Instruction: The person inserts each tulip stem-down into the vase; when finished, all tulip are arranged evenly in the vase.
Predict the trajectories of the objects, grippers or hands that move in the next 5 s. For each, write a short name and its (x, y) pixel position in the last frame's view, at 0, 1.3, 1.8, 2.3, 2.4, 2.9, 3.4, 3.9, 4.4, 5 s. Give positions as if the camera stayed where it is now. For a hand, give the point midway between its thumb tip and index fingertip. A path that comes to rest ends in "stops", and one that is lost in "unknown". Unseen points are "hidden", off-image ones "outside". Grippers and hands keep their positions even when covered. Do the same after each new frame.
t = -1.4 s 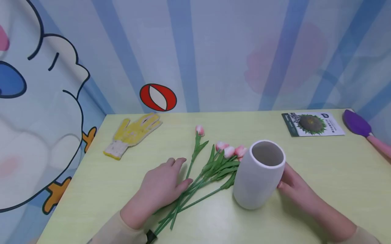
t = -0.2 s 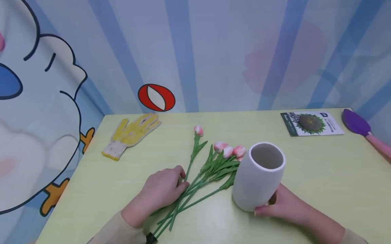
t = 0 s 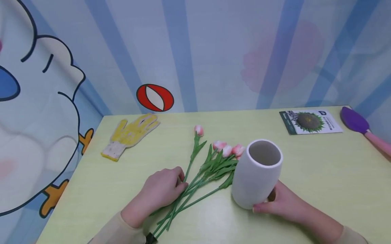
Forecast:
pink tulip with green stem: (191, 161) (200, 132) (192, 122) (183, 122) (181, 123) (175, 125) (179, 122) (173, 126) (163, 128) (154, 124)
left hand: (185, 179) (197, 156) (196, 150) (194, 150) (194, 151) (195, 151) (202, 148) (202, 149) (200, 149) (196, 143)

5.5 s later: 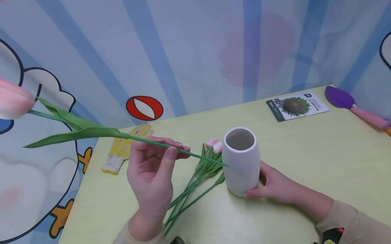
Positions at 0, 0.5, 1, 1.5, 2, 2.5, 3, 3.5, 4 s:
pink tulip with green stem: (125, 136) (117, 132) (118, 129) (129, 114) (123, 114) (113, 119) (108, 124) (103, 125) (109, 128)
left hand: (173, 143) (168, 140) (169, 136) (176, 130) (173, 128) (168, 128) (165, 130) (161, 130) (167, 132)

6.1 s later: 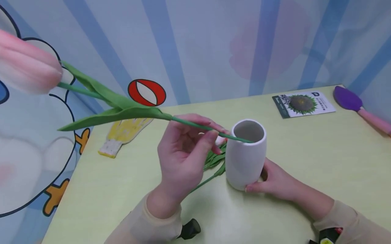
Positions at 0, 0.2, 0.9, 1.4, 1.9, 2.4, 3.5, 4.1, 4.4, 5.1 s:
pink tulip with green stem: (167, 117) (175, 120) (185, 122) (188, 124) (188, 125) (188, 124) (192, 127) (193, 125) (197, 127) (193, 127)
left hand: (210, 128) (217, 130) (224, 133) (227, 134) (228, 135) (224, 133) (227, 135) (224, 132) (217, 129) (205, 125)

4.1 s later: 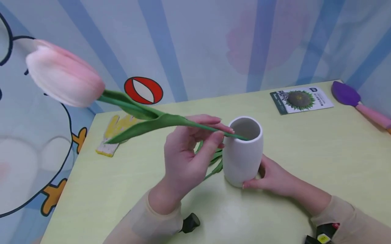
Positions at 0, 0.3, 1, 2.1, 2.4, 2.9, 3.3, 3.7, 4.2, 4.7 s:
pink tulip with green stem: (188, 123) (191, 124) (187, 125) (195, 123) (198, 124) (203, 124) (207, 122) (215, 123) (223, 124) (224, 124)
left hand: (219, 129) (212, 126) (200, 123) (206, 124) (210, 125) (213, 126) (215, 125) (222, 125) (230, 128) (231, 129)

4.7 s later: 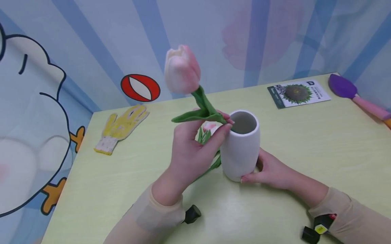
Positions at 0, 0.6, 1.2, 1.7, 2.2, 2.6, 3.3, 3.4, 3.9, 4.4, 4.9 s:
pink tulip with green stem: (220, 119) (219, 117) (225, 108) (230, 115) (232, 119) (235, 119) (243, 122) (244, 121) (242, 117) (242, 120) (242, 120)
left hand: (227, 124) (227, 121) (231, 117) (233, 119) (234, 119) (231, 118) (234, 122) (234, 122) (235, 122) (218, 117) (198, 126)

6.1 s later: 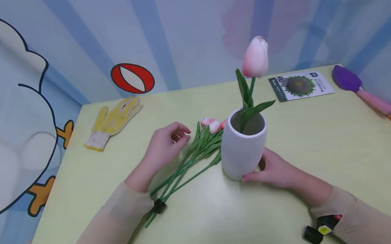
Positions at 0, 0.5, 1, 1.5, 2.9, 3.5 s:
pink tulip with green stem: (192, 150) (192, 150) (192, 150) (191, 151) (185, 141) (186, 138)
left hand: (190, 135) (192, 144) (190, 147) (189, 151) (187, 141) (188, 138)

